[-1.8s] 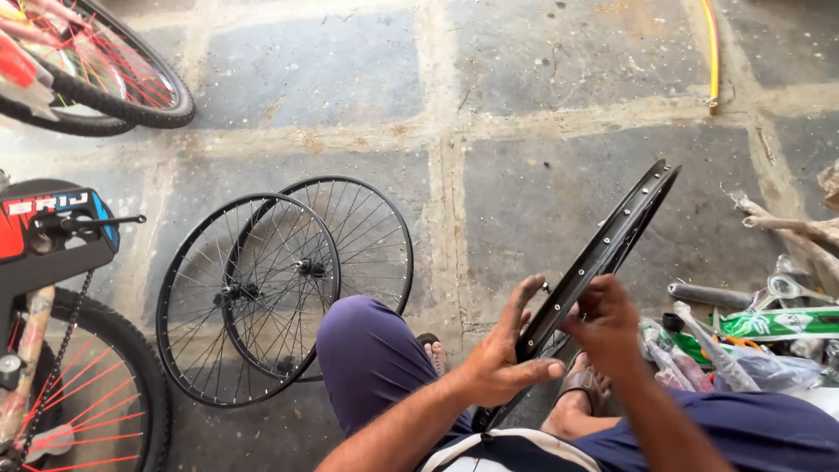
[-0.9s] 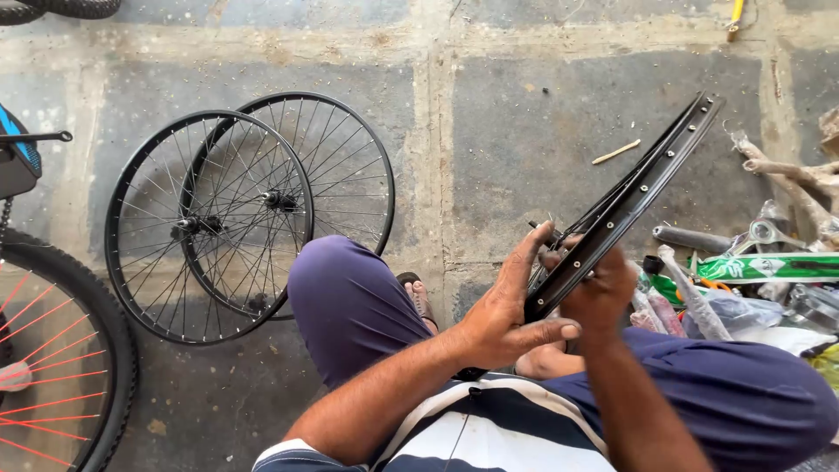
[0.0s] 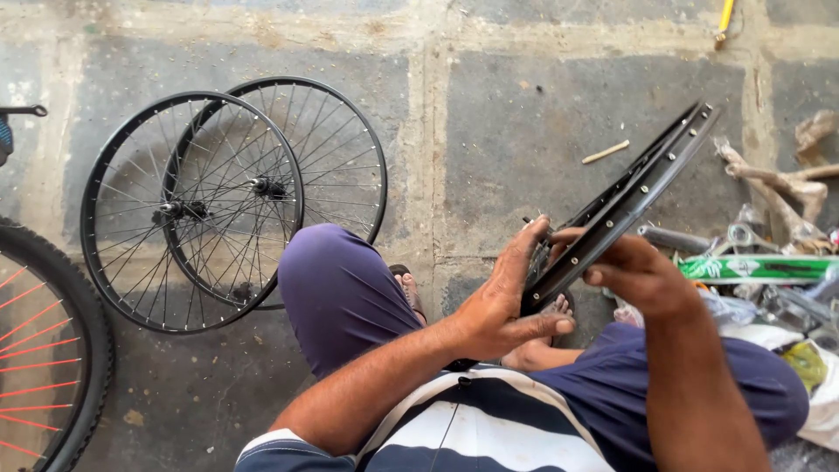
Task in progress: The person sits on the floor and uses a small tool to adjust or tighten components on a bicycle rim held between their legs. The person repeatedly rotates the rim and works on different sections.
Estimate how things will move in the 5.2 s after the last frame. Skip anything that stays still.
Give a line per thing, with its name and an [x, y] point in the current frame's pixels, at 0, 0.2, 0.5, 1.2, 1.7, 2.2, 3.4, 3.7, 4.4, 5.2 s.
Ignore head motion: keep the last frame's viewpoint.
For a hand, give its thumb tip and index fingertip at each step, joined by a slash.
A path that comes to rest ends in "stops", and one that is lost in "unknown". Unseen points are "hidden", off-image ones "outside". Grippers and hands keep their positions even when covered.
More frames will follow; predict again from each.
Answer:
small metal spoke wrench: hidden [598, 270] hidden hidden hidden [577, 261] [579, 269] hidden hidden [593, 275]
left hand: [563, 326]/[534, 223] [561, 323]/[531, 219] [556, 322]/[526, 220] [606, 264]/[606, 158] [526, 313]/[527, 217] [547, 323]/[524, 222] [547, 331]/[514, 222] [556, 335]/[527, 226] [548, 327]/[516, 221] [552, 337]/[524, 232]
right hand: [579, 281]/[565, 235] [568, 250]/[583, 231] [552, 235]/[557, 207] [585, 246]/[575, 225] [589, 244]/[576, 228] [577, 268]/[584, 239] [548, 254]/[568, 263] [587, 274]/[579, 236] [534, 251]/[541, 222] [562, 248]/[585, 252]

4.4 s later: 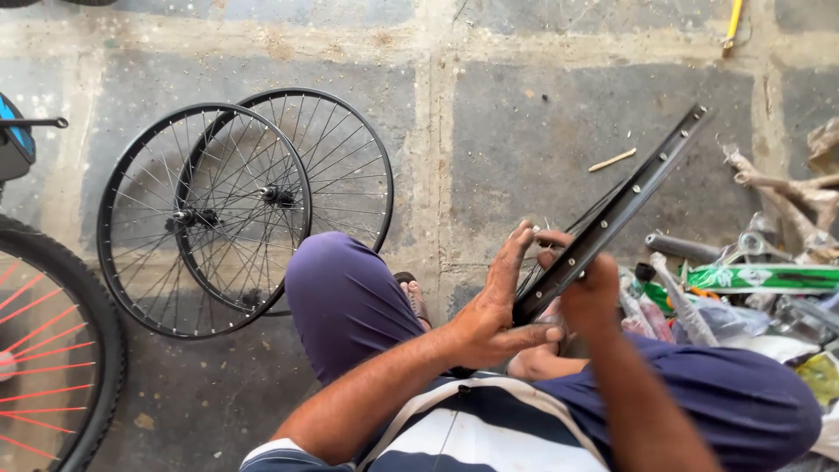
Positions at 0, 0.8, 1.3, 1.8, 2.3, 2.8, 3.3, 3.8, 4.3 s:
left hand: [553, 337]/[520, 230] [557, 346]/[529, 241] [561, 348]/[540, 236] [544, 319]/[556, 235] [554, 336]/[524, 229] [558, 341]/[528, 233] [563, 346]/[539, 240] stops
right hand: [539, 260]/[546, 231] [566, 257]/[590, 261] [577, 291]/[585, 274] [581, 269]/[589, 251] [561, 260]/[584, 261] [558, 286]/[552, 248] [583, 287]/[591, 252] [572, 267]/[596, 245] [596, 295]/[574, 252]

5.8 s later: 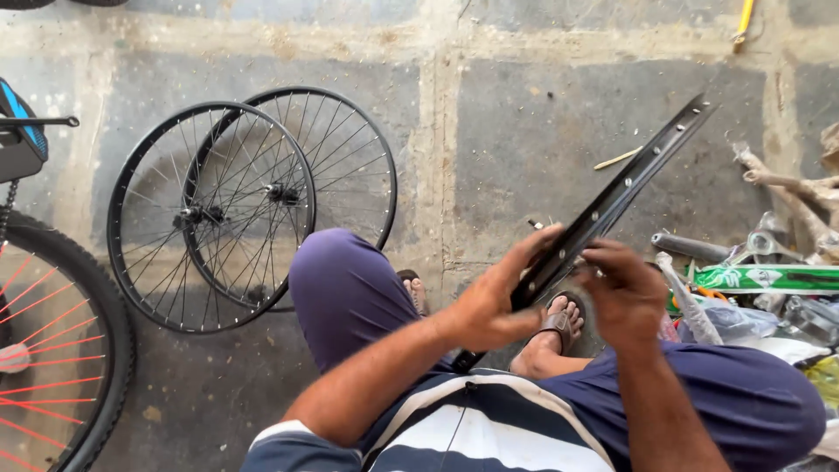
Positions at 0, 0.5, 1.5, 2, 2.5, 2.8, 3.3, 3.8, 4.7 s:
black spoked bicycle wheel: [583, 233] [586, 238] [579, 237] [593, 243] [594, 243] [596, 241] [608, 255] [598, 247] [590, 241]
small metal spoke wrench: [591, 270] [573, 288] [582, 274] [596, 289] [601, 288] [604, 288] hidden hidden hidden
left hand: [536, 314]/[551, 227] [555, 335]/[533, 229] [564, 319]/[539, 211] [568, 337]/[540, 221] [572, 336]/[545, 225] [576, 341]/[548, 230] [586, 356]/[563, 240] [580, 345]/[557, 238] [565, 333]/[539, 230]
right hand: [587, 278]/[594, 262] [547, 277]/[572, 275] [547, 267]/[573, 264] [579, 264]/[600, 252] [549, 268]/[547, 237] [570, 258]/[600, 259] [609, 326]/[584, 286] [564, 273]/[558, 236] [570, 291]/[581, 258]

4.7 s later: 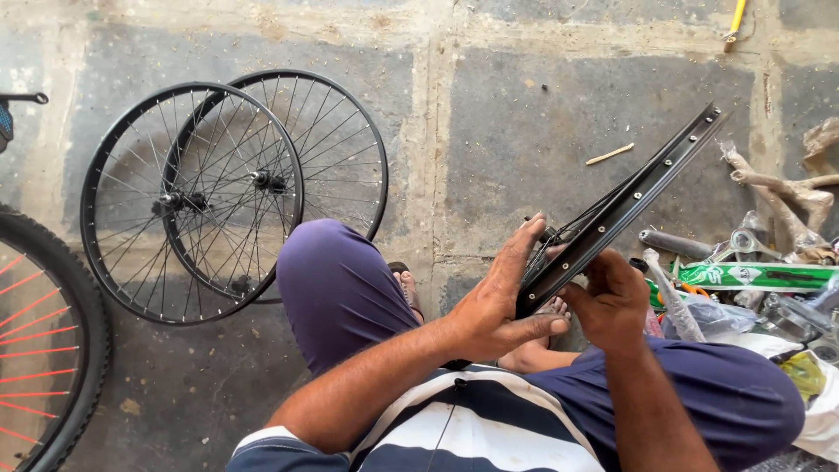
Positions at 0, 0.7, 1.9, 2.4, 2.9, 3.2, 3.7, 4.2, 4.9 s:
small metal spoke wrench: hidden [601, 285] [597, 253] hidden hidden hidden hidden hidden [603, 279]
left hand: [557, 329]/[534, 226] [568, 347]/[546, 234] [560, 289]/[592, 194] [545, 327]/[535, 222] [559, 337]/[539, 224] [550, 330]/[531, 224] [554, 340]/[535, 227] stops
right hand: [562, 287]/[574, 254] [589, 293]/[596, 278] [605, 272]/[620, 249] [563, 271]/[571, 237] [568, 243]/[593, 239] [568, 281]/[550, 258] [599, 273]/[604, 249] [549, 278]/[536, 249] [565, 253]/[592, 274]

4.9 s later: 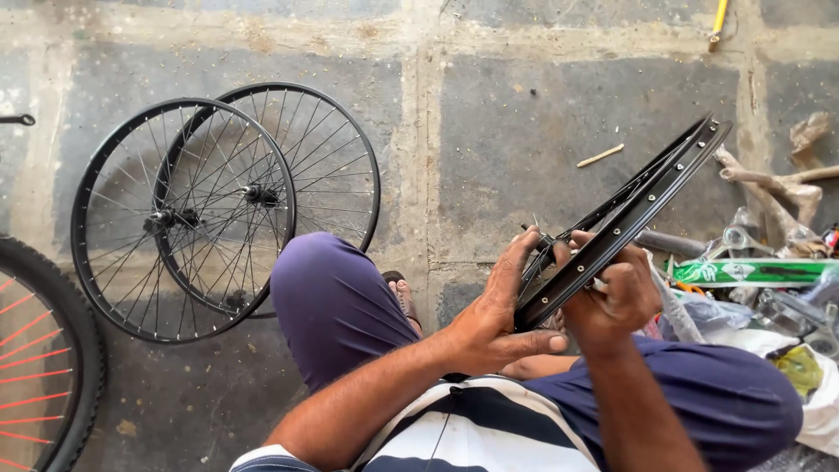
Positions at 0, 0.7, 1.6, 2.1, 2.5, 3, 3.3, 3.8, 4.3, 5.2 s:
black spoked bicycle wheel: [585, 249] [583, 249] [581, 248] [585, 252] [568, 242] [574, 243] [581, 252] [581, 242] stops
left hand: [557, 346]/[525, 235] [556, 346]/[527, 238] [551, 345]/[521, 239] [553, 347]/[525, 240] [603, 268]/[594, 162] [527, 327]/[534, 238] [549, 347]/[528, 236] [530, 328]/[535, 217] [565, 336]/[530, 219] [565, 341]/[533, 226]
right hand: [559, 258]/[587, 279] [544, 289]/[538, 251] [543, 255]/[582, 274] [586, 276]/[569, 239] [568, 257]/[567, 249] [562, 265]/[557, 254] [565, 284]/[560, 264] [554, 292]/[572, 276] [573, 254]/[591, 233] [553, 250]/[579, 269]

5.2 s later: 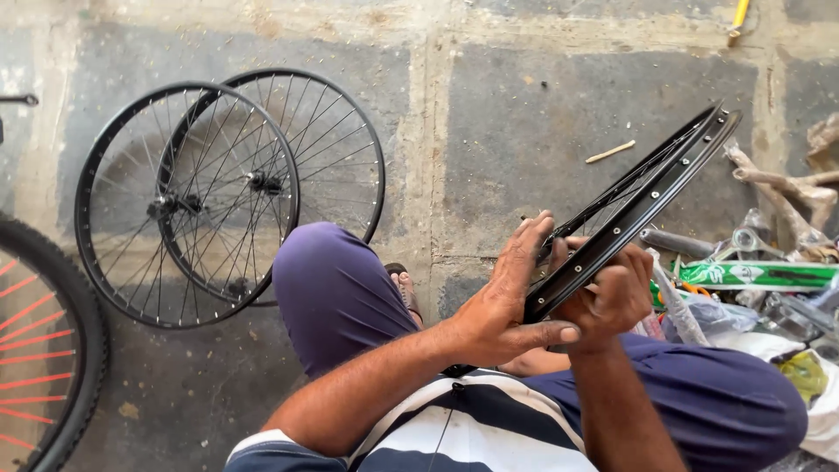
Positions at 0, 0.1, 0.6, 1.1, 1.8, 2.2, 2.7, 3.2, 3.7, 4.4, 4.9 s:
black spoked bicycle wheel: [590, 241] [588, 242] [589, 245] [596, 252] [593, 244] [593, 248] [587, 242] [565, 240] [573, 240] [573, 236] [573, 244]
small metal spoke wrench: [589, 288] [589, 288] [599, 278] [598, 281] [598, 285] [597, 283] [595, 281] [603, 230] [589, 242] [569, 258] hidden
left hand: [568, 340]/[540, 223] [567, 340]/[538, 222] [568, 341]/[541, 226] [568, 345]/[546, 229] [569, 344]/[544, 227] [570, 347]/[548, 230] [562, 340]/[541, 228] [563, 265]/[584, 167] [544, 316]/[535, 213] [548, 310]/[535, 214] [559, 319]/[525, 216]
right hand: [560, 248]/[585, 268] [555, 251]/[583, 271] [567, 292]/[567, 252] [558, 254]/[575, 233] [560, 264]/[593, 271] [595, 288]/[577, 250] [570, 272]/[580, 263] [601, 251]/[615, 235] [566, 263]/[563, 226] [545, 247]/[565, 246] [549, 234]/[559, 222]

